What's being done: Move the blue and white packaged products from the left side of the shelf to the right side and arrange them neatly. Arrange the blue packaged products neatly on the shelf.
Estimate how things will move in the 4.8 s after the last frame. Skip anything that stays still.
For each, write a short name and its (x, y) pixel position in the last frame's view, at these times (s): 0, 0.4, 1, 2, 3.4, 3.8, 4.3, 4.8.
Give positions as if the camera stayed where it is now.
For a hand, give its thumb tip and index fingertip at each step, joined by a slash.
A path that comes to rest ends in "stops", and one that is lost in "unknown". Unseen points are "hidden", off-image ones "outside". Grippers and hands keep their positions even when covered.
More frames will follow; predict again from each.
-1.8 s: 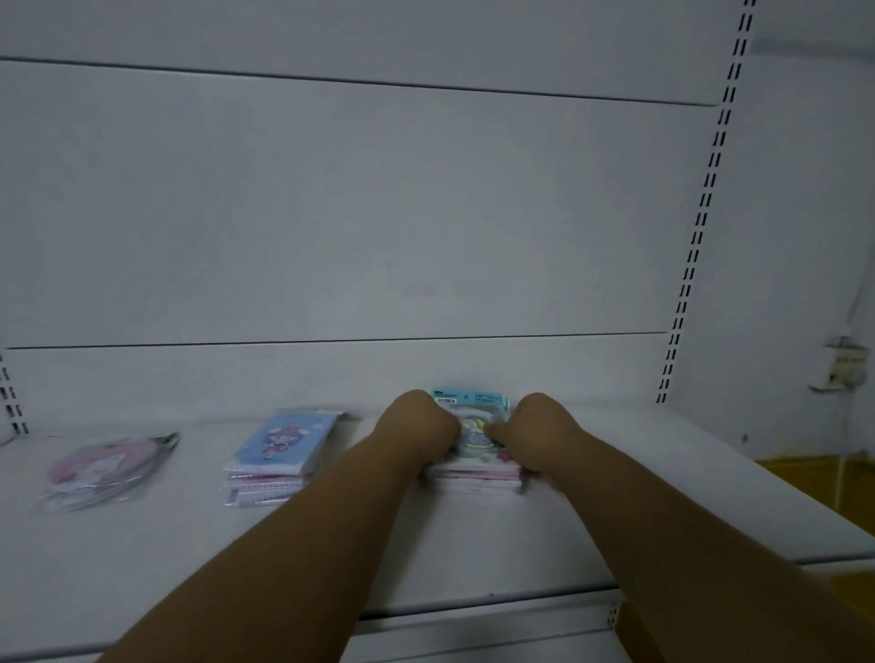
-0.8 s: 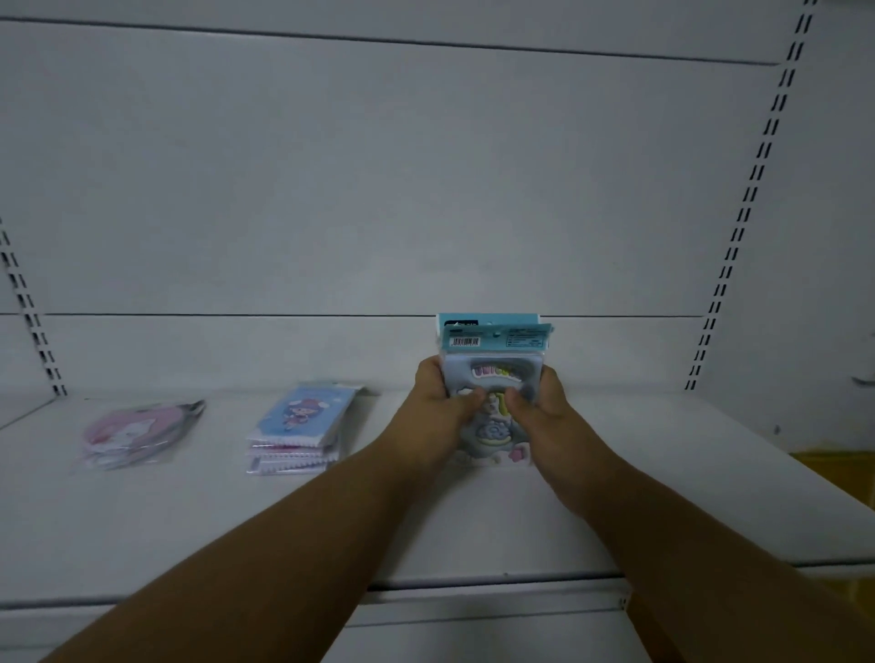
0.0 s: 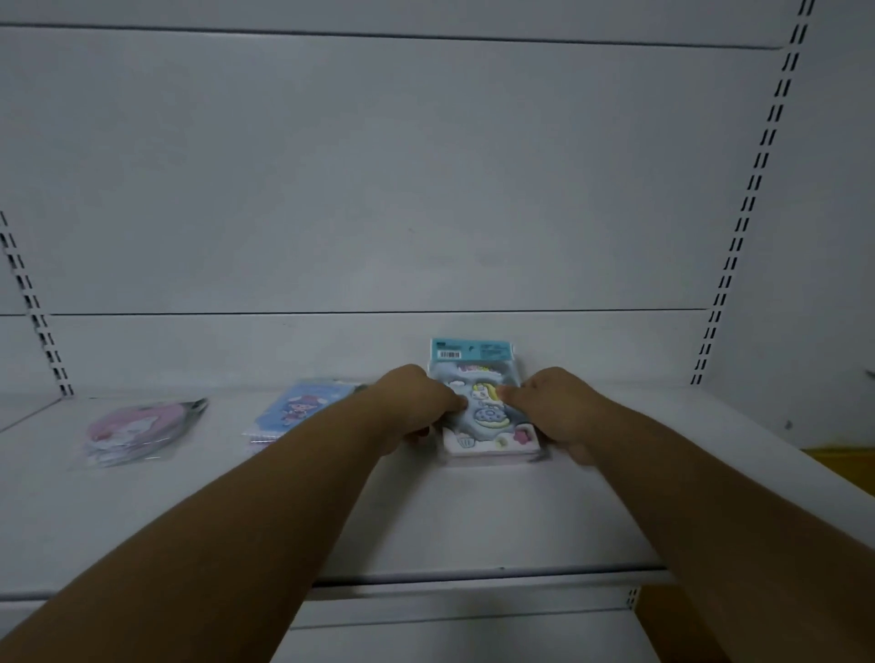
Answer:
left hand: (467, 396)/(446, 400) (459, 395)/(436, 402) (467, 440)/(427, 454) (457, 430)/(425, 441) (258, 397)/(249, 400) (268, 414)/(265, 420) (276, 419)/(284, 409) (274, 398)/(277, 367)
right hand: (496, 383)/(509, 404) (497, 378)/(533, 415) (515, 442)/(555, 455) (521, 437)/(544, 447) (323, 399)/(344, 416) (318, 406)/(344, 423) (310, 408)/(325, 414) (294, 403)/(320, 357)

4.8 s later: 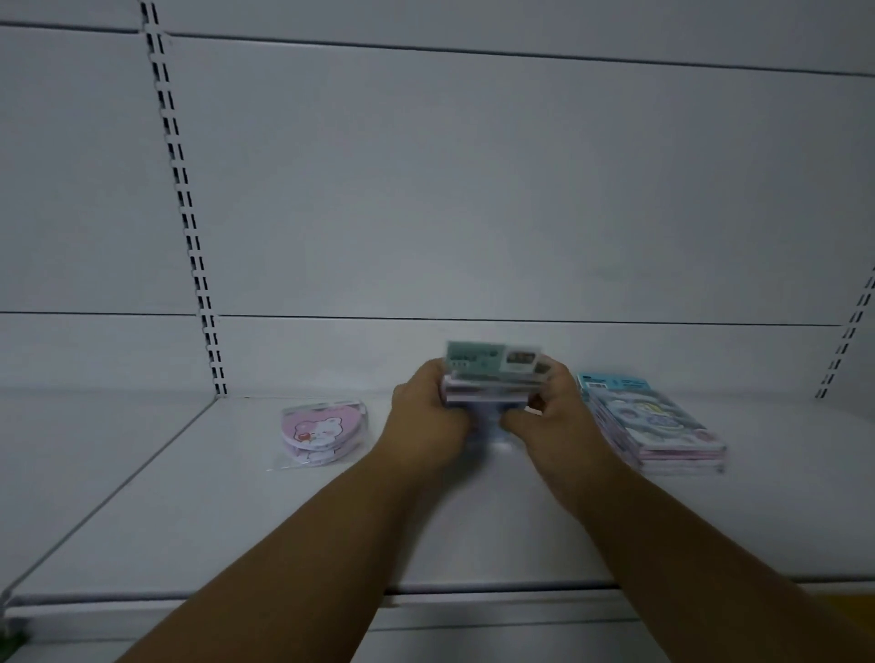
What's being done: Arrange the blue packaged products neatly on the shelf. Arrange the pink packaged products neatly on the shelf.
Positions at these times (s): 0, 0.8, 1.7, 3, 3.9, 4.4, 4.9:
stack of blue cartoon packets: (489, 399) (489, 398) (480, 432) (479, 431) (480, 429) (490, 418) (490, 418)
left hand: (479, 404)/(473, 373) (488, 396)/(482, 354) (472, 412)/(447, 417) (457, 436)/(430, 458) (456, 447)/(429, 458) (307, 419)/(291, 414) (300, 454)/(292, 421)
right hand: (495, 408)/(512, 364) (506, 376)/(507, 352) (484, 406)/(508, 433) (512, 446)/(535, 463) (516, 449)/(534, 466) (351, 418)/(360, 411) (326, 446)/(345, 426)

